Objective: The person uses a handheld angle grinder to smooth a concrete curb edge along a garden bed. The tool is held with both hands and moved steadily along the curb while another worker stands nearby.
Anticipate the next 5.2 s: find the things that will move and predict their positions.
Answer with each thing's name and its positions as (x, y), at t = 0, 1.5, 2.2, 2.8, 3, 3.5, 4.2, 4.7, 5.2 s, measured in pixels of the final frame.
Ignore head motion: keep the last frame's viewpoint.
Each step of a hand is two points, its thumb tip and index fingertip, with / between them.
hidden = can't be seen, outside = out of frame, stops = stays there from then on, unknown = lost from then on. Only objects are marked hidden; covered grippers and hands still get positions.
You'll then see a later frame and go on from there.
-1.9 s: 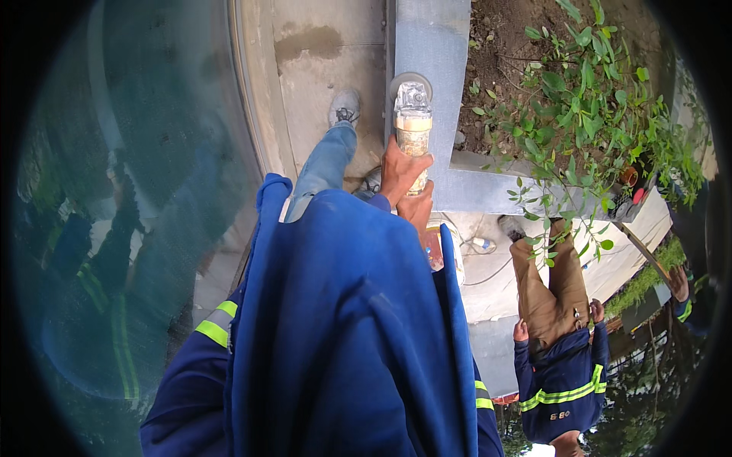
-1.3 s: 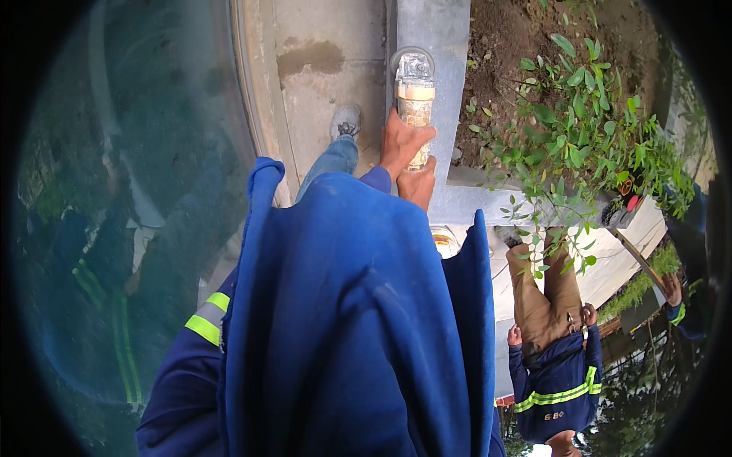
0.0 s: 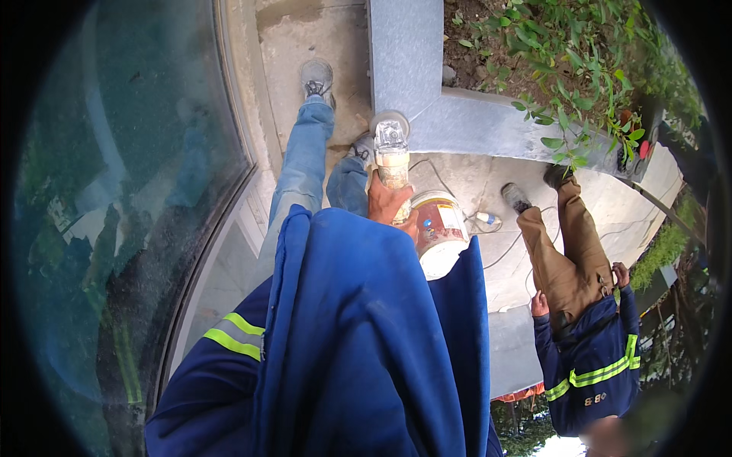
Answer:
corded angle grinder: (393, 167) (404, 26) (396, 1) outside outside outside outside (407, 7) (411, 16)
left hand: (411, 184)/(394, 165) (419, 42)/(401, 28) (413, 17)/(397, 4) (414, 10)/outside (400, 12)/(381, 3) (422, 7)/outside (412, 6)/outside (426, 23)/(410, 10) (428, 32)/(411, 18)

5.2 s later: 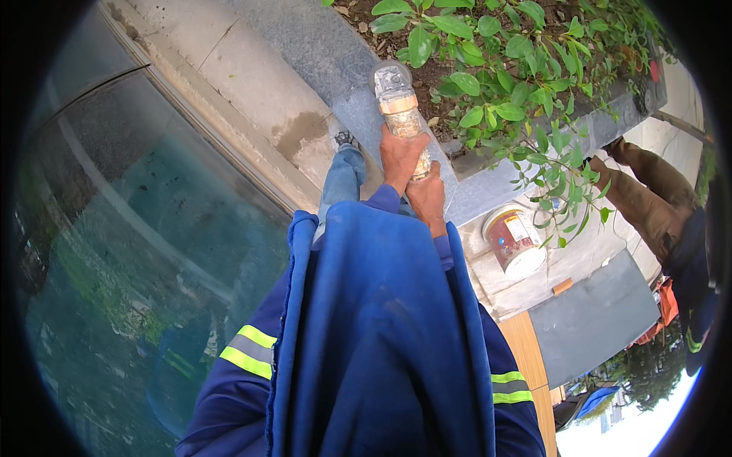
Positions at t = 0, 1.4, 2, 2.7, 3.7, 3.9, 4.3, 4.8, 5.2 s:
corded angle grinder: (403, 120) (409, 112) (388, 124) (377, 125) (362, 130) (373, 131) (381, 129) (382, 134) (273, 83)
left hand: (424, 137)/(404, 124) (426, 125)/(405, 113) (409, 131)/(392, 124) (388, 110)/(380, 109) (372, 115)/(364, 115) (384, 117)/(374, 118) (394, 118)/(385, 114) (393, 124)/(380, 117) (277, 64)/(273, 66)
right hand: (402, 174)/(426, 170) (404, 165)/(431, 159) (395, 174)/(420, 166) (390, 161)/(403, 150) (376, 169)/(390, 156) (380, 173)/(395, 161) (406, 227)/(419, 212) (408, 230)/(419, 221) (350, 177)/(363, 165)

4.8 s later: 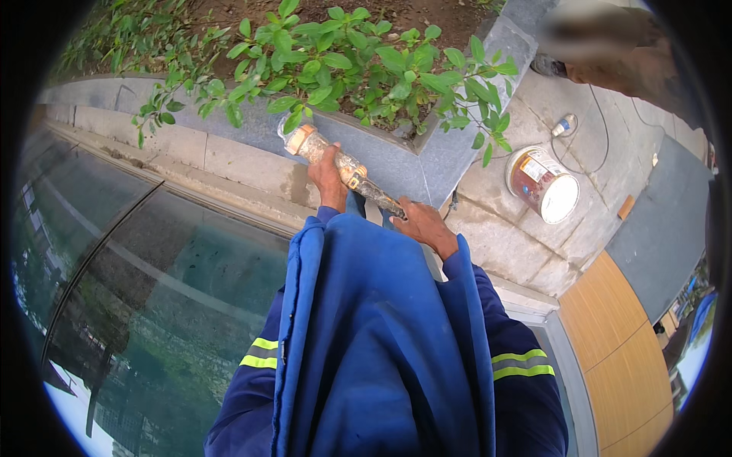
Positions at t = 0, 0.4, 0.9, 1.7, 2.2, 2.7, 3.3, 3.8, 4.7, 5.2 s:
corded angle grinder: (327, 157) (233, 167) (158, 178) (326, 159) (348, 153) (350, 138) (348, 141) (354, 140) (334, 150) (339, 142)
left hand: (331, 144)/(324, 144) (232, 152)/(235, 153) (158, 162)/(162, 162) (339, 151)/(326, 152) (358, 153)/(344, 155) (361, 143)/(346, 147) (361, 144)/(347, 149) (366, 146)/(351, 147) (349, 150)/(335, 150) (353, 145)/(339, 145)
right hand: (390, 220)/(401, 207) (309, 201)/(318, 187) (218, 198)/(223, 186) (366, 197)/(369, 160) (376, 189)/(389, 168) (374, 179)/(387, 158) (375, 180)/(389, 160) (379, 179)/(394, 162) (363, 188)/(381, 169) (365, 183)/(383, 163)

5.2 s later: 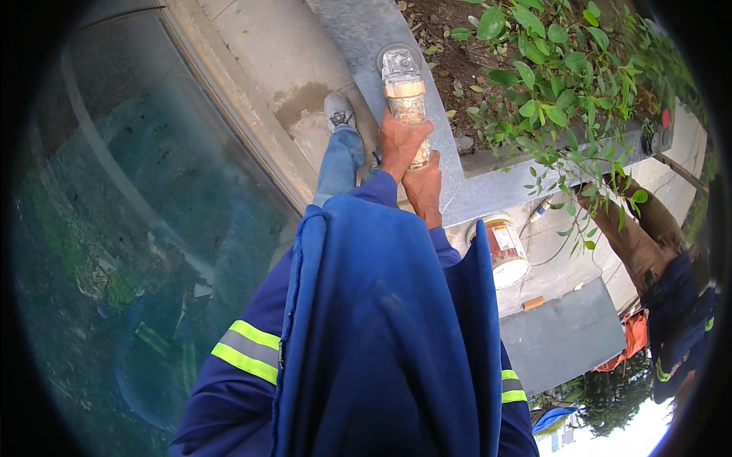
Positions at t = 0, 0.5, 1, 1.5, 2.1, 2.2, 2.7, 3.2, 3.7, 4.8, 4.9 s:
corded angle grinder: (408, 106) (421, 105) (423, 105) (417, 116) (400, 110) (392, 109) (395, 115) (396, 122) (400, 125) (398, 114) (401, 116)
left hand: (428, 125)/(406, 109) (440, 125)/(417, 109) (440, 127)/(416, 111) (432, 134)/(410, 120) (420, 128)/(398, 114) (416, 126)/(393, 113) (415, 130)/(392, 119) (416, 137)/(396, 126) (418, 139)/(396, 128) (417, 127)/(394, 116) (417, 129)/(396, 118)
right hand: (397, 161)/(424, 157) (407, 158)/(432, 157) (406, 160)/(433, 158) (401, 168)/(426, 166) (394, 165)/(420, 159) (391, 165)/(417, 158) (390, 169)/(416, 161) (394, 175)/(419, 168) (396, 178)/(420, 171) (395, 167)/(418, 163) (396, 169)/(419, 164)

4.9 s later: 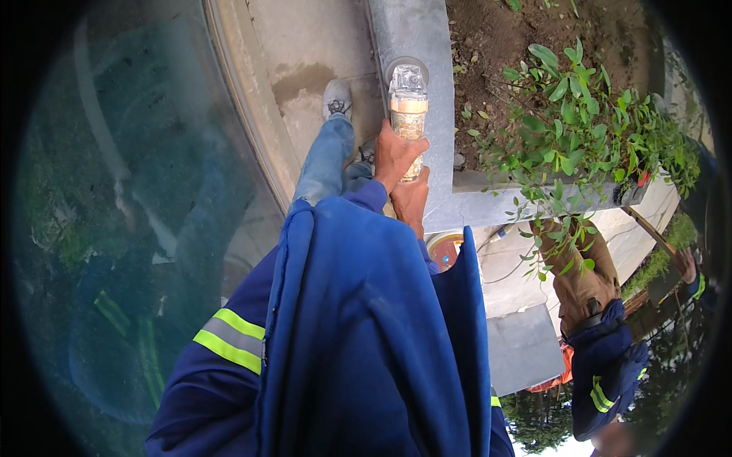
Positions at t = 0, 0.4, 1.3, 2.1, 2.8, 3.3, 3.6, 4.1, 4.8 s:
corded angle grinder: (408, 120) (408, 114) (407, 112) (405, 110) (403, 110) (404, 116) (406, 99) stops
left hand: (423, 137)/(404, 121) (421, 134)/(402, 117) (423, 130)/(404, 115) (421, 128)/(400, 113) (420, 131)/(397, 116) (420, 134)/(398, 119) (422, 121)/(398, 105) stops

